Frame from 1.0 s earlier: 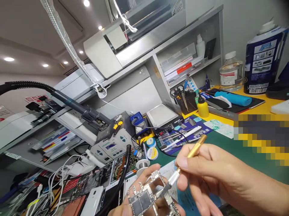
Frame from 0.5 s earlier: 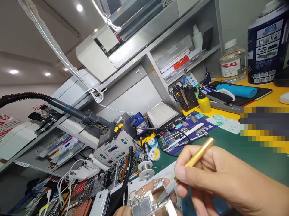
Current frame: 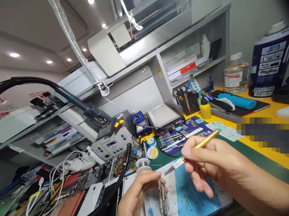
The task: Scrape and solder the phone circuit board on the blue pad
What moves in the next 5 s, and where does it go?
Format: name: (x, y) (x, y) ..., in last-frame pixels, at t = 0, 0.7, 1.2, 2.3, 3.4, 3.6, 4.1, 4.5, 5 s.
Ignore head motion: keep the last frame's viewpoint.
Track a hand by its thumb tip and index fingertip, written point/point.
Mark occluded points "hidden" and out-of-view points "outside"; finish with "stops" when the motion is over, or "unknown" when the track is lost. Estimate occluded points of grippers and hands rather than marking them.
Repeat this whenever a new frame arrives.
phone circuit board: hidden (162, 206) (164, 207) (167, 210) (165, 210) (161, 200) (158, 193) (157, 195) (159, 185)
gold-handled craft knife: (192, 151) (209, 183) (211, 187) (209, 186) (211, 177) (204, 153) (192, 185) (192, 185) (193, 171)
right hand: (181, 150)/(187, 161) (179, 182)/(184, 189) (182, 187)/(184, 190) (182, 186)/(182, 191) (184, 177)/(187, 186) (178, 155)/(178, 158) (163, 190)/(171, 198) (164, 189)/(174, 199) (165, 170)/(180, 187)

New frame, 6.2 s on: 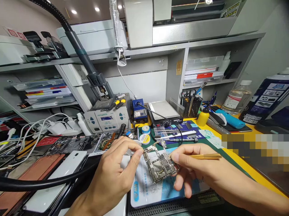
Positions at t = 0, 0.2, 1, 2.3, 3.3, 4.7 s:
phone circuit board: (159, 164) (161, 158) (162, 158) (160, 165) (165, 201) (160, 168)
gold-handled craft knife: (196, 157) (196, 151) (197, 151) (195, 155) (192, 171) (194, 165)
left hand: (139, 151)/(141, 154) (139, 159)/(143, 153) (150, 175)/(158, 178) (142, 152)/(140, 158) (152, 170)/(154, 176) (157, 176)/(156, 150)
right hand: (170, 152)/(177, 168) (171, 152)/(175, 163) (171, 152)/(174, 160) (171, 156)/(176, 168) (176, 186)/(182, 200) (168, 164)/(171, 171)

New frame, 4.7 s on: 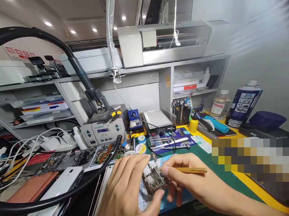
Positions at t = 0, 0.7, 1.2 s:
phone circuit board: (154, 176) (136, 163) (138, 173)
gold-handled craft knife: (183, 170) (194, 154) (194, 150)
left hand: (152, 185)/(150, 158) (130, 166)/(137, 144) (122, 165)/(149, 157)
right hand: (160, 171)/(164, 179) (174, 151)/(169, 152) (179, 147)/(171, 156)

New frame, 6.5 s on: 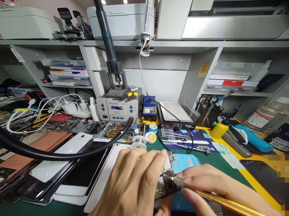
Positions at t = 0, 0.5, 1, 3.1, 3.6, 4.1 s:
phone circuit board: (166, 181) (168, 181) (153, 168) (146, 151) hidden hidden
gold-handled craft knife: hidden hidden (244, 183) (198, 150) stops
left hand: (160, 186)/(163, 154) (162, 187)/(165, 154) (152, 173)/(149, 139) (145, 150)/(137, 137) unknown

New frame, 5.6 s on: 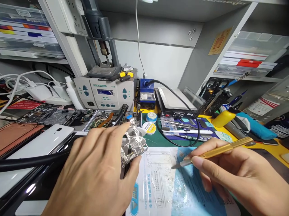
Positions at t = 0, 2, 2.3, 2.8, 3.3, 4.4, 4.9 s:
phone circuit board: (132, 146) hidden (141, 147) (152, 156) (158, 165) (160, 168) (167, 178)
gold-handled craft knife: (213, 153) (228, 135) (229, 133) (230, 134) (227, 135) (218, 136) (219, 140)
right hand: (192, 156)/(190, 165) (208, 132)/(208, 139) (212, 132)/(213, 138) (211, 133)/(213, 140) (208, 133)/(210, 140) (200, 134)/(204, 146) (205, 138)/(208, 144)

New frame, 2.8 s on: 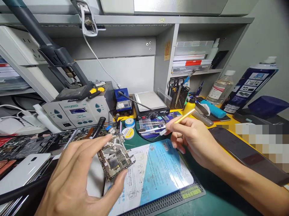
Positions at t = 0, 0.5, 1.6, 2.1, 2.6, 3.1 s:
phone circuit board: (115, 157) (119, 163) (125, 164) (128, 171) (129, 171) (131, 171)
gold-handled craft knife: (177, 122) (177, 123) (169, 126) (169, 129) (178, 138) (174, 149)
left hand: (115, 165)/(111, 137) (119, 169)/(113, 140) (125, 171)/(131, 140) (127, 180)/(130, 146) (128, 180)/(130, 147) (128, 181)/(132, 148)
right hand: (165, 125)/(168, 130) (164, 126)/(168, 131) (157, 128)/(163, 137) (159, 130)/(164, 134) (164, 141)/(165, 147) (156, 154)/(154, 154)

